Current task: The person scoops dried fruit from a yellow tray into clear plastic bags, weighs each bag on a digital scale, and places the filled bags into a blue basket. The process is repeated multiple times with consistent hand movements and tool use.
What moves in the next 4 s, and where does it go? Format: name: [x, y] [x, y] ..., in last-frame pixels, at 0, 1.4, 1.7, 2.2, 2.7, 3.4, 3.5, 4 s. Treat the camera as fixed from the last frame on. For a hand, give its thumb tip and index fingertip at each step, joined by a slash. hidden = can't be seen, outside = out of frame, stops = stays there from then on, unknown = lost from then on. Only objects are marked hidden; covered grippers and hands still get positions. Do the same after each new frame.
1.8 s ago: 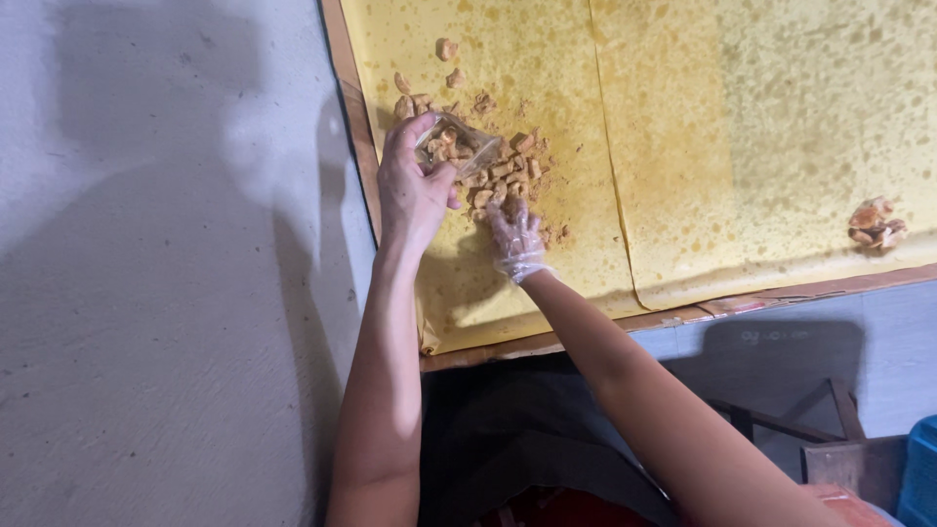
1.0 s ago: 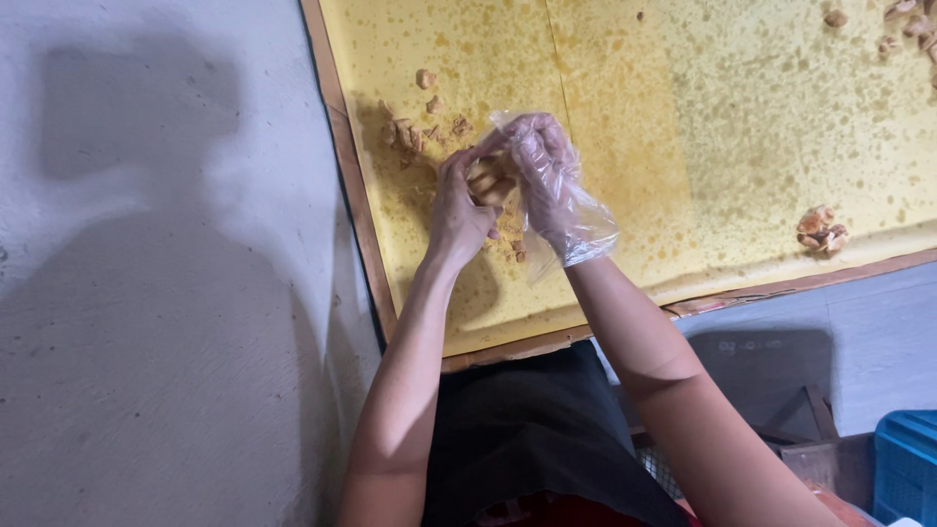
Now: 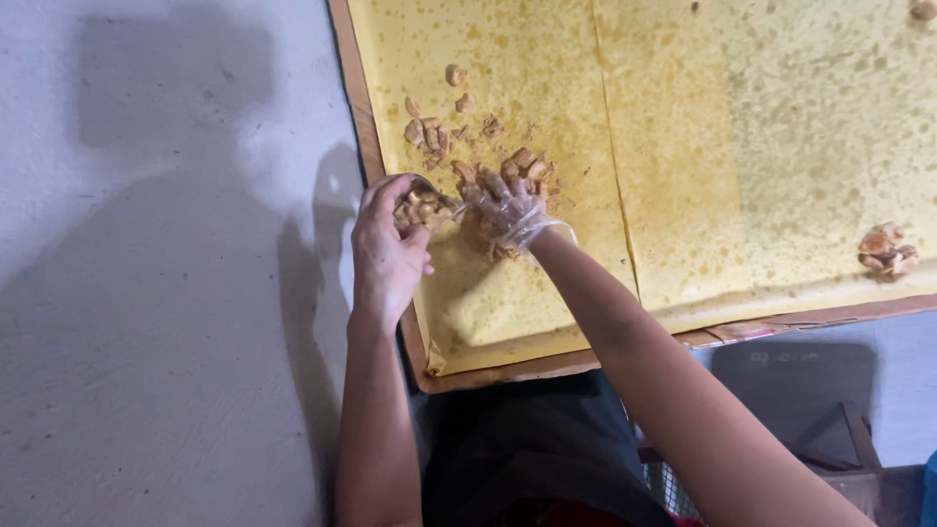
clear plastic bag: [425, 209] [479, 207] [443, 223] [452, 205] [507, 197] [467, 211] [480, 204] [465, 227]
left hand: [423, 228]/[407, 176] [477, 236]/[464, 177] [437, 245]/[426, 192] [446, 231]/[436, 175] [493, 215]/[489, 169] [460, 238]/[458, 185] [465, 236]/[466, 181] [450, 247]/[452, 204]
right hand: [489, 231]/[473, 192] [601, 143]/[595, 135] [530, 180]/[528, 148] [509, 169]/[505, 144] [553, 148]/[542, 122] [561, 189]/[566, 173] [558, 179]/[552, 158] [575, 213]/[566, 203]

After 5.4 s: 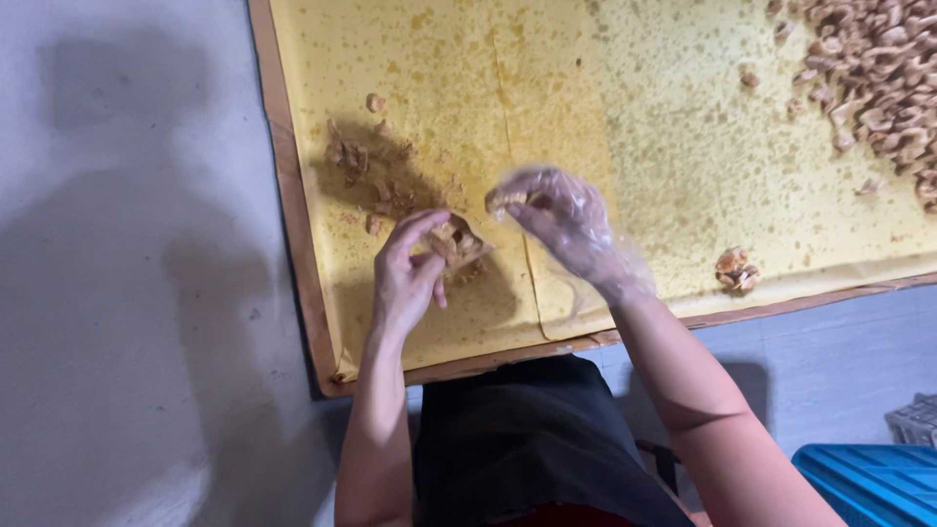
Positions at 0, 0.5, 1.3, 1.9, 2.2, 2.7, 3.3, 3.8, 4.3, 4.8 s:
clear plastic bag: [458, 244] [456, 230] [581, 298] outside outside outside outside outside outside outside
left hand: [439, 252]/[444, 209] [443, 243]/[445, 200] [564, 295]/[596, 281] outside outside outside outside outside outside outside
right hand: [502, 213]/[498, 196] [499, 226]/[497, 211] [691, 348]/[689, 326] outside outside outside outside outside outside outside

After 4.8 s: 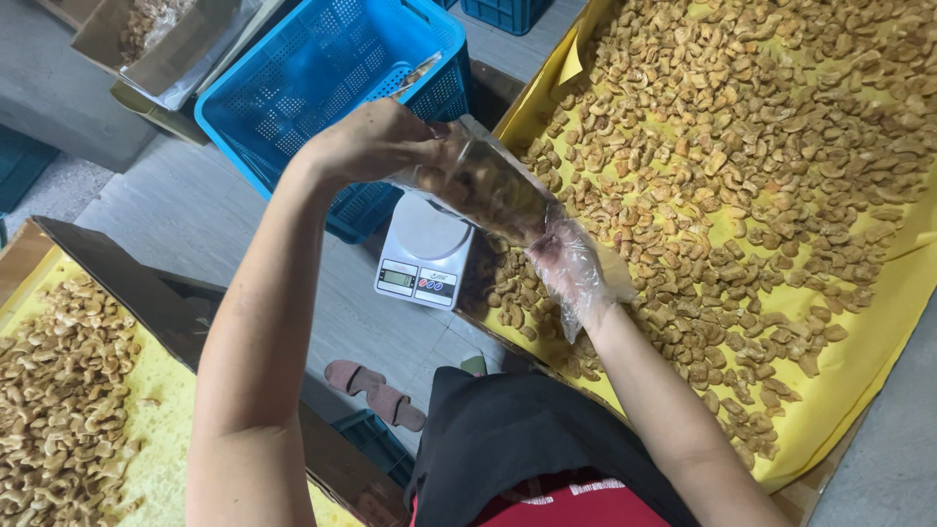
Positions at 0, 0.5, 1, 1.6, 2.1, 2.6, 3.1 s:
clear plastic bag: [480, 183] [476, 182] [478, 231] [477, 323] [462, 340] [471, 345] [463, 349]
left hand: [450, 147]/[441, 139] [454, 144]/[457, 125] [453, 177]/[438, 181] [457, 268]/[448, 264] [447, 264]/[447, 261] [406, 296]/[397, 303] [431, 287]/[444, 288]
right hand: [552, 216]/[547, 204] [530, 230]/[509, 214] [567, 210]/[532, 197] [484, 260]/[479, 250] [465, 263]/[464, 264] [476, 270]/[471, 264] [466, 278]/[462, 280]

